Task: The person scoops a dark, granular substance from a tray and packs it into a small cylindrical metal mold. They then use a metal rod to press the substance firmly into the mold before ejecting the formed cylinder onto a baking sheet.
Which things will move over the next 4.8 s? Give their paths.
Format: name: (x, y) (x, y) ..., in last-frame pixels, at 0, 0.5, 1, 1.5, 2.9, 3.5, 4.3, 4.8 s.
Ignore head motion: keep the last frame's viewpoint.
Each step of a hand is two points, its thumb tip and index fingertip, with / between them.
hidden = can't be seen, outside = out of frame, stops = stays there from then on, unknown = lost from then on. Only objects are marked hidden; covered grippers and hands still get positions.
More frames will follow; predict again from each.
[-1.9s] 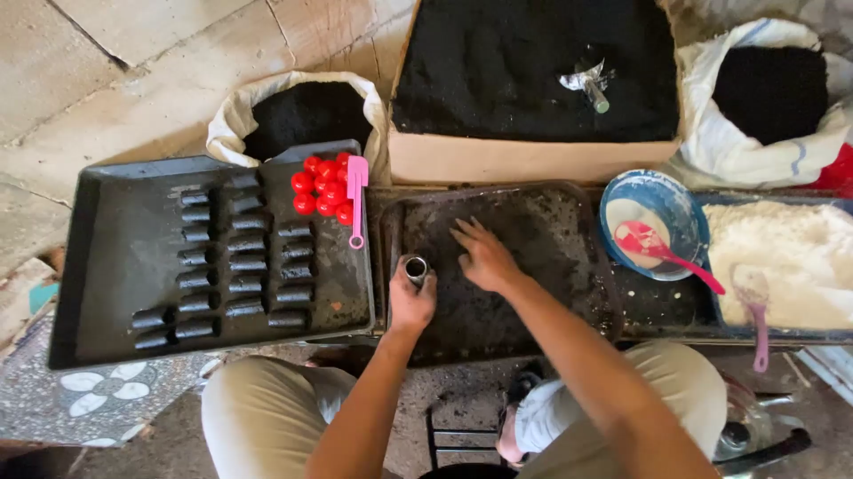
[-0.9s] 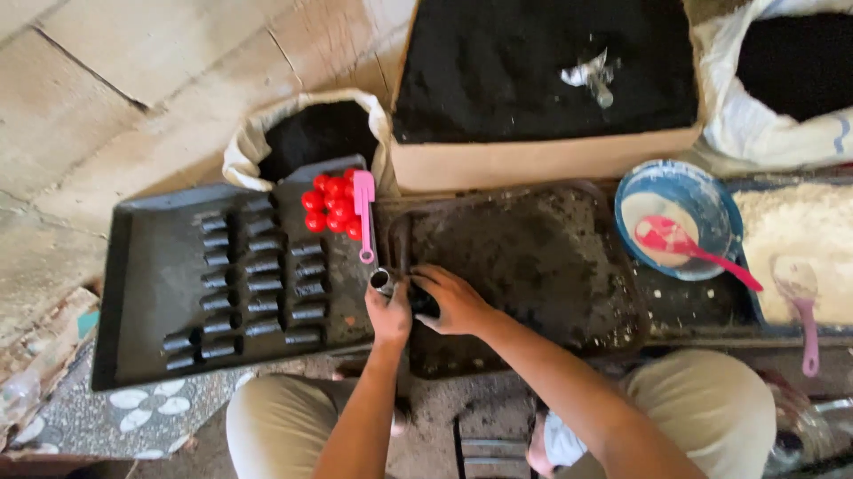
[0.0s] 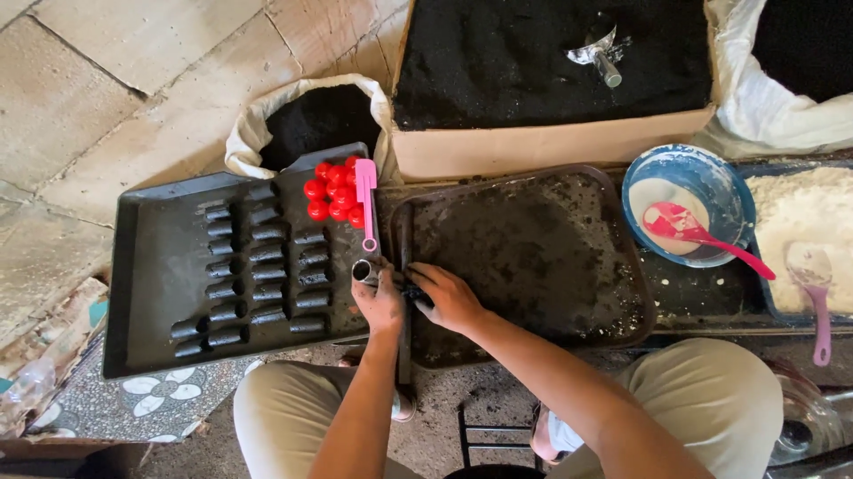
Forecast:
small cylindrical metal mold: (364, 271) (358, 269) (377, 264) (378, 261) (421, 269) (425, 271) (429, 273) (470, 195)
left hand: (384, 268)/(380, 262) (377, 262)/(377, 262) (394, 259)/(394, 255) (397, 257)/(394, 251) (435, 266)/(431, 263) (438, 272)/(434, 266) (436, 282)/(414, 254) (419, 353)/(385, 357)
right hand: (415, 299)/(410, 277) (407, 293)/(408, 284) (418, 313)/(421, 276) (416, 306)/(416, 283) (453, 313)/(443, 258) (461, 284)/(471, 282) (442, 285)/(426, 254) (454, 212)/(470, 200)

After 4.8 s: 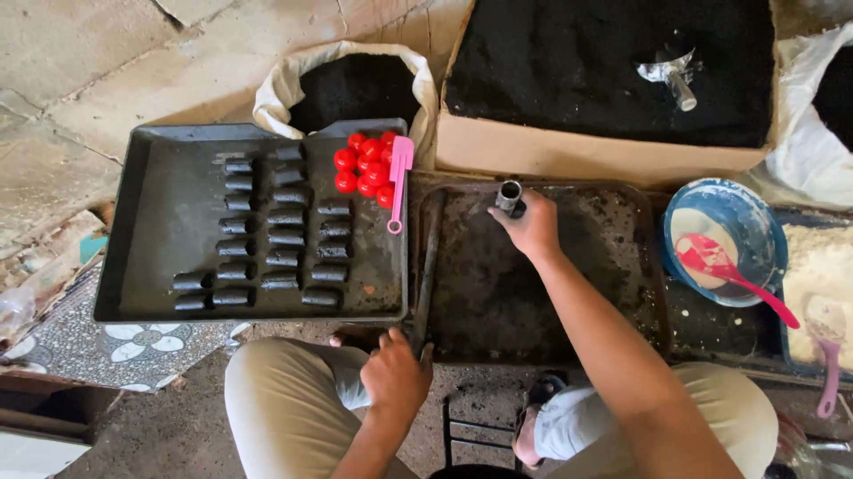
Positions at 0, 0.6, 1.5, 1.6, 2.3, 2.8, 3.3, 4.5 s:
long dark metal rod: (428, 273) (438, 274) (441, 270) (441, 271) (441, 272) (438, 275) (437, 272) (445, 279)
left hand: (434, 347)/(398, 346) (445, 341)/(423, 348) (450, 336)/(432, 339) (450, 336)/(432, 341) (447, 331)/(431, 339) (444, 330)/(429, 342) (446, 332)/(426, 337) (458, 347)/(436, 352)
right hand: (491, 211)/(508, 201) (484, 292)/(474, 274) (425, 285)/(423, 263) (433, 297)/(422, 273) (484, 288)/(480, 285) (461, 278)/(480, 246) (458, 316)/(451, 297) (493, 357)/(491, 346)

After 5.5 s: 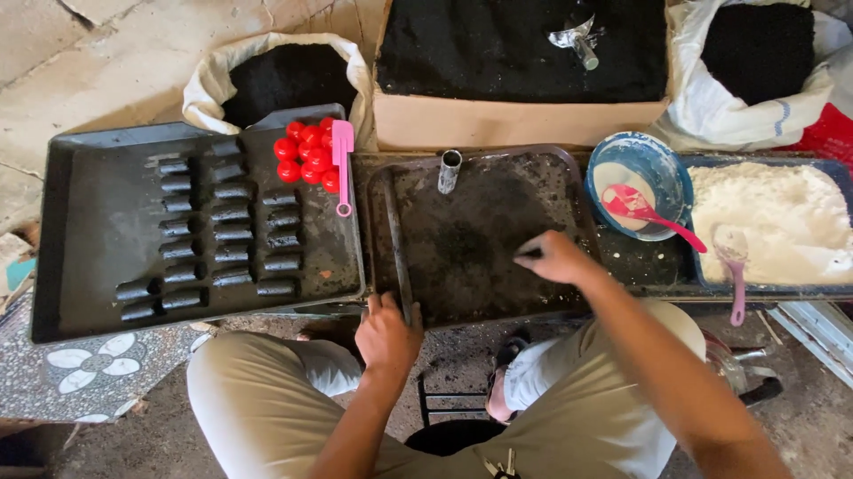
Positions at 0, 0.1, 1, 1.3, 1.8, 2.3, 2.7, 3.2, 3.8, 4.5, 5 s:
small cylindrical metal mold: (449, 172) (449, 172) (449, 172) (447, 170) (441, 172) (413, 198) (420, 193) (422, 195) (412, 230) (422, 238) (421, 239)
long dark metal rod: (397, 249) (397, 246) (390, 225) stops
clump of dark granular charcoal mix: (462, 247) (462, 247) (442, 245) (454, 240) (473, 231) (472, 247) (476, 243) (469, 253) (462, 250) (461, 253) (469, 248)
left hand: (417, 311)/(394, 307) (428, 307)/(409, 294) (416, 269)/(392, 249) (454, 191)/(416, 157) (460, 174)/(440, 175) (434, 194)/(416, 187) (440, 196)/(421, 185) (442, 194)/(422, 184) (431, 229)/(411, 217) (437, 237)/(420, 226) (436, 238)/(420, 228)
right hand: (516, 264)/(520, 257) (532, 280)/(533, 272) (423, 273)/(451, 214) (418, 266)/(417, 243) (451, 247)/(450, 244) (507, 230)/(508, 197) (490, 260)/(493, 219) (475, 277)/(473, 236) (449, 265)/(458, 221) (452, 259)/(448, 240) (460, 247)/(466, 251)

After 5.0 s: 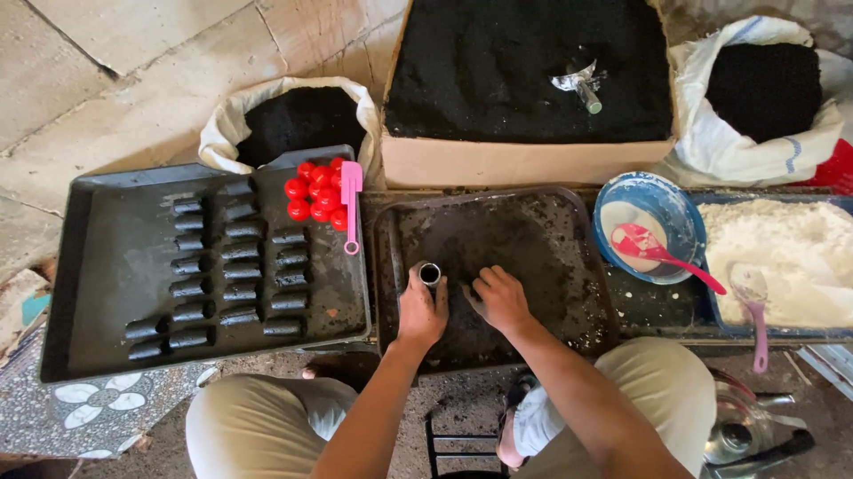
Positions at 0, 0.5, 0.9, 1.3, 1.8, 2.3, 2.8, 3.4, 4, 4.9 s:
small cylindrical metal mold: (429, 277) (433, 272) (444, 269) (446, 272) stops
clump of dark granular charcoal mix: (477, 286) (486, 278) (494, 281) (497, 284) (500, 283) (501, 263) (512, 268) (508, 275) (509, 265) (453, 266)
left hand: (444, 278)/(428, 268) (447, 276)/(433, 264) (460, 274)/(443, 263) (462, 279)/(444, 265) (471, 264)/(458, 268) (466, 262)/(459, 271) (465, 263)/(457, 271) (463, 263)/(457, 271) (462, 264)/(457, 272) (457, 268)/(459, 268)
right hand: (469, 285)/(474, 289) (497, 230)/(501, 250) (478, 269)/(494, 253) (494, 269)/(499, 254) (483, 241)/(484, 256) (507, 222)/(496, 247) (509, 237)/(500, 256) (498, 229)/(495, 252) (512, 226)/(508, 252) (449, 223)/(451, 255)

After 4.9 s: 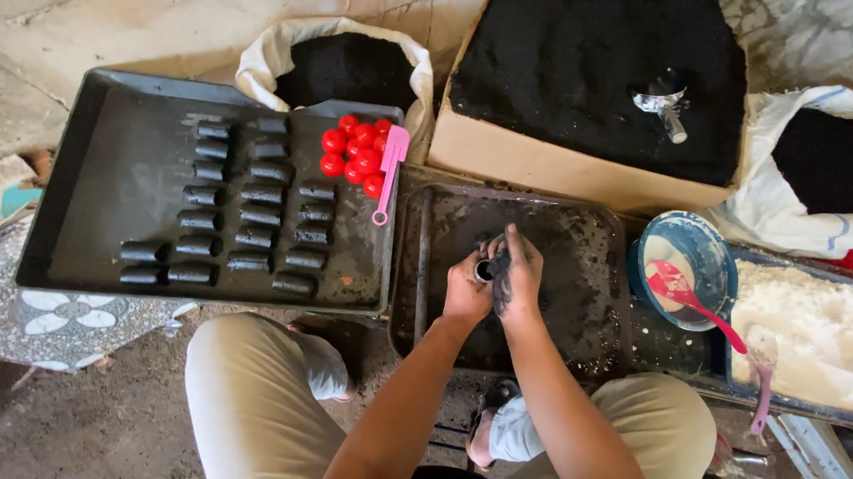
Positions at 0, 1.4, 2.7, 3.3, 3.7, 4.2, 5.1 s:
clump of dark granular charcoal mix: (500, 269) (491, 277) (518, 305) (497, 314) (501, 313) (508, 314) (511, 309)
right hand: (508, 223)/(500, 257) (483, 284)/(481, 271) (523, 258)/(522, 260) (474, 340)/(505, 267) (489, 314)/(495, 302) (515, 334)/(533, 295) (531, 299)/(530, 287)

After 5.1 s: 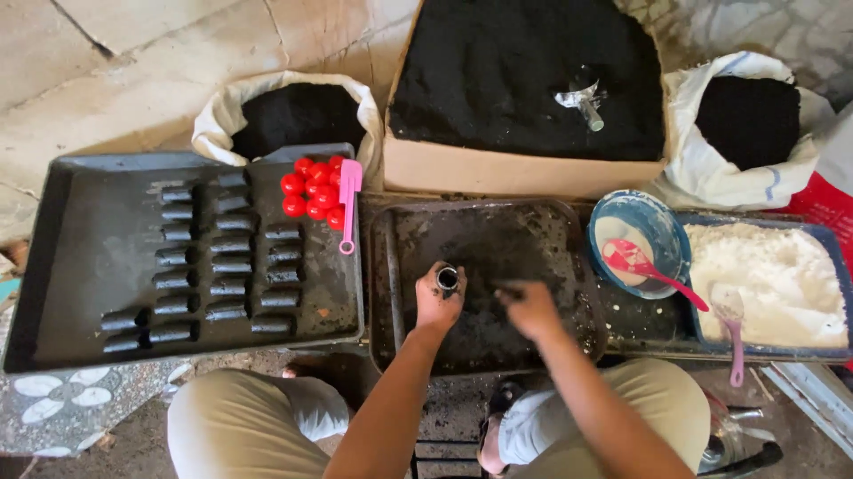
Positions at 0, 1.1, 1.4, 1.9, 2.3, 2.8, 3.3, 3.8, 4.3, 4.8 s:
clump of dark granular charcoal mix: (482, 309) (451, 266) (451, 264) (457, 264) (485, 309) (471, 305) (484, 314) (481, 308) (475, 311) (469, 307)
right hand: (499, 296)/(496, 285) (445, 280)/(443, 260) (443, 282)/(440, 256) (453, 273)/(444, 267) (465, 259)/(469, 246) (461, 321)/(459, 305) (505, 323)/(511, 304) (478, 305)/(481, 300) (471, 325)/(469, 288) (471, 325)/(465, 318)

